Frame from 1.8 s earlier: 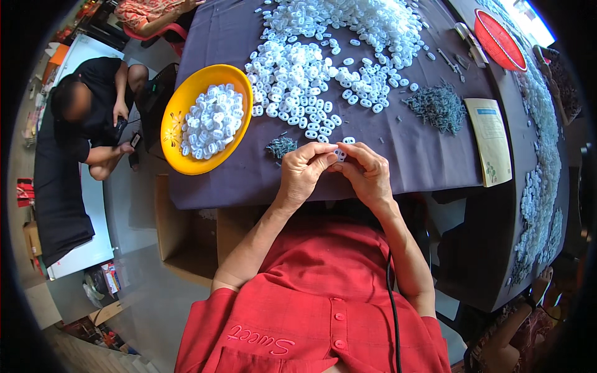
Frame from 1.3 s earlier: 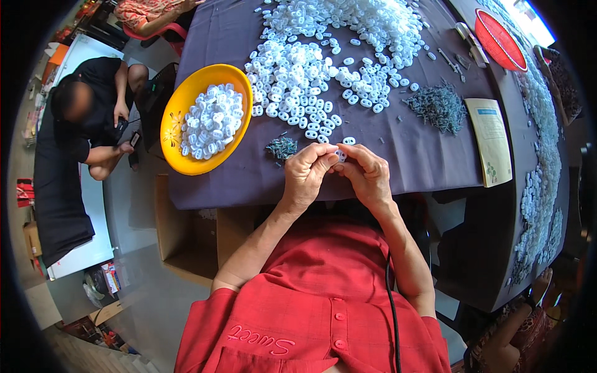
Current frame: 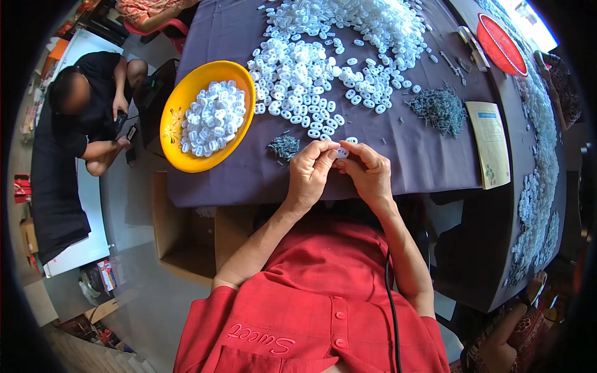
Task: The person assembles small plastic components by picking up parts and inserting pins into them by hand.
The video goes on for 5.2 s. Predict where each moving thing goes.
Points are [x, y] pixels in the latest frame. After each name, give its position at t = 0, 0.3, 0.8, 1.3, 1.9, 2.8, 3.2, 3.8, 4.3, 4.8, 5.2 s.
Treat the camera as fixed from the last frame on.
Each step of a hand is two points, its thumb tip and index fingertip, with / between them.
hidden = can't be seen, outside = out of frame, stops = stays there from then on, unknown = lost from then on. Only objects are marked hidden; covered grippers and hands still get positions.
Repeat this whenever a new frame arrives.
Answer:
white oval plastic component: [342, 153] [343, 154] [340, 154] [336, 154] [325, 157] [333, 155] [334, 156] [304, 140] hidden hidden hidden
left hand: [334, 150]/[337, 147] [336, 155]/[338, 150] [331, 153]/[335, 147] [330, 153]/[333, 148] [319, 157]/[323, 149] [325, 155]/[328, 148] [331, 162]/[333, 150] [299, 140]/[299, 135] [259, 127]/[260, 122] [345, 169]/[346, 164] [349, 168]/[347, 163]
right hand: [342, 162]/[340, 144] [343, 163]/[341, 146] [343, 163]/[341, 144] [344, 164]/[337, 145] [336, 164]/[331, 147] [337, 160]/[341, 139] [340, 161]/[343, 140] [346, 164]/[347, 145] [368, 154]/[364, 146] [387, 143]/[388, 142] [399, 139]/[400, 136]

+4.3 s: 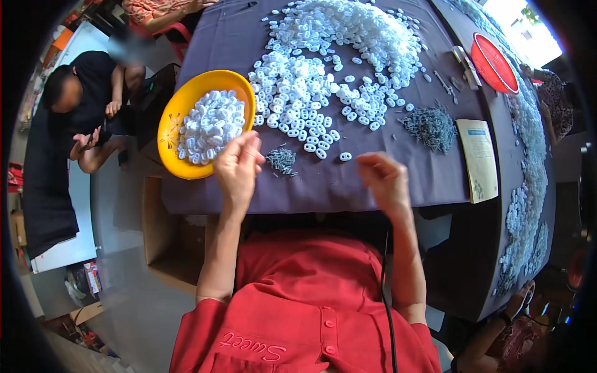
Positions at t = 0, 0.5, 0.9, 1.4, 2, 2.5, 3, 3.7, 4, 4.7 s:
translucent oval plastic base: hidden hidden hidden hidden hidden hidden hidden [357, 153] [351, 169] hidden
left hand: [256, 139]/[257, 134] [338, 183]/[339, 178] [341, 182]/[340, 178] [335, 141]/[334, 136] [351, 113]/[350, 106] [345, 117]/[346, 113] [347, 113]/[346, 110] [356, 152]/[356, 154] [346, 165]/[349, 167] [340, 175]/[343, 171]
right hand: [360, 169]/[357, 162] [378, 159]/[380, 158] [390, 155]/[391, 153] [386, 158]/[384, 153] [384, 158]/[382, 155] [384, 158]/[382, 155] [384, 157]/[382, 154] [378, 161]/[377, 157] [355, 168]/[354, 166] [347, 175]/[343, 171]

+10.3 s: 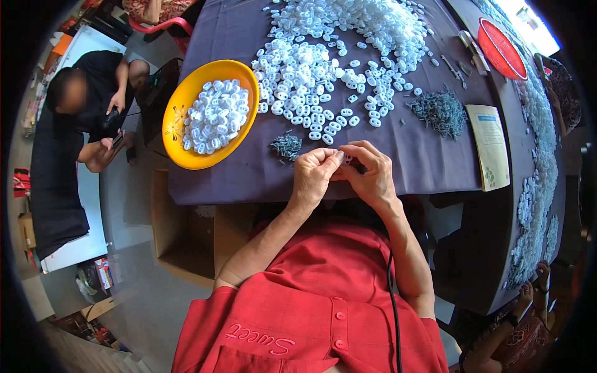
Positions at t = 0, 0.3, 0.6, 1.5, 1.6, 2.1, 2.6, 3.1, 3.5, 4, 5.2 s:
white oval two-hole plastic cap: [347, 159] [346, 159] [346, 158] [345, 156] [344, 157] [284, 125] hidden hidden hidden hidden hidden
translucent oval plastic base: [346, 159] [345, 159] [346, 158] [344, 157] [344, 158] [284, 125] hidden hidden hidden hidden hidden
left hand: [339, 153]/[344, 155] [340, 153]/[345, 156] [341, 153]/[346, 158] [340, 153]/[344, 157] [338, 152]/[344, 156] [280, 128]/[284, 127] [136, 198]/[205, 213] [119, 215]/[237, 231] [107, 253]/[206, 260] [94, 344]/[101, 365] unknown
right hand: [345, 163]/[344, 149] [346, 164]/[343, 150] [347, 164]/[343, 149] [346, 161]/[343, 149] [346, 162]/[343, 148] [348, 162]/[347, 151] [346, 157]/[345, 148] [345, 158]/[344, 150] [345, 158]/[344, 151] [347, 156]/[345, 148] [403, 158]/[396, 151]

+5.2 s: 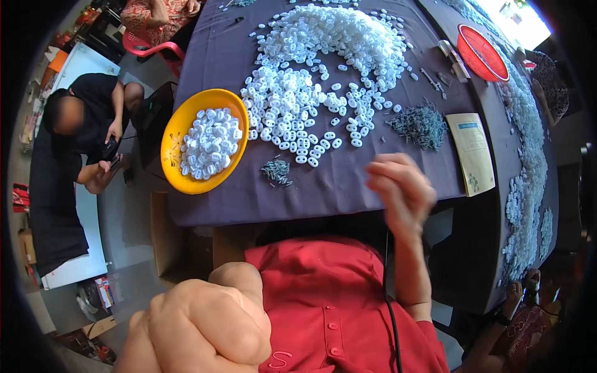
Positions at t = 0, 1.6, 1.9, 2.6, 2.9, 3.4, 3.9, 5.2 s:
right hand: [382, 178]/[375, 172] [394, 144]/[394, 142] [393, 142]/[394, 140] [394, 146]/[392, 142] [392, 147]/[393, 146] [390, 156]/[392, 152] [402, 147]/[402, 142] [357, 149]/[356, 146]

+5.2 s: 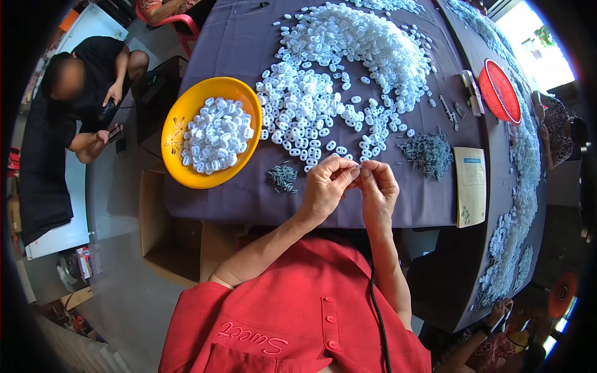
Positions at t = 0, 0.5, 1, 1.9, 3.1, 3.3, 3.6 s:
translucent oval plastic base: [357, 168] [358, 172] [357, 175] [353, 175] [330, 171] [329, 163] [332, 163]
left hand: [357, 168]/[356, 169] [357, 167]/[356, 171] [358, 170]/[358, 175] [352, 170]/[355, 174] [330, 167]/[332, 169] [326, 162]/[328, 165] [330, 160]/[331, 162]
right hand: [364, 169]/[363, 166] [368, 171]/[367, 167] [364, 174]/[366, 170] [360, 176]/[364, 165] [350, 159]/[349, 150] [344, 151]/[345, 147] [348, 152]/[350, 148]

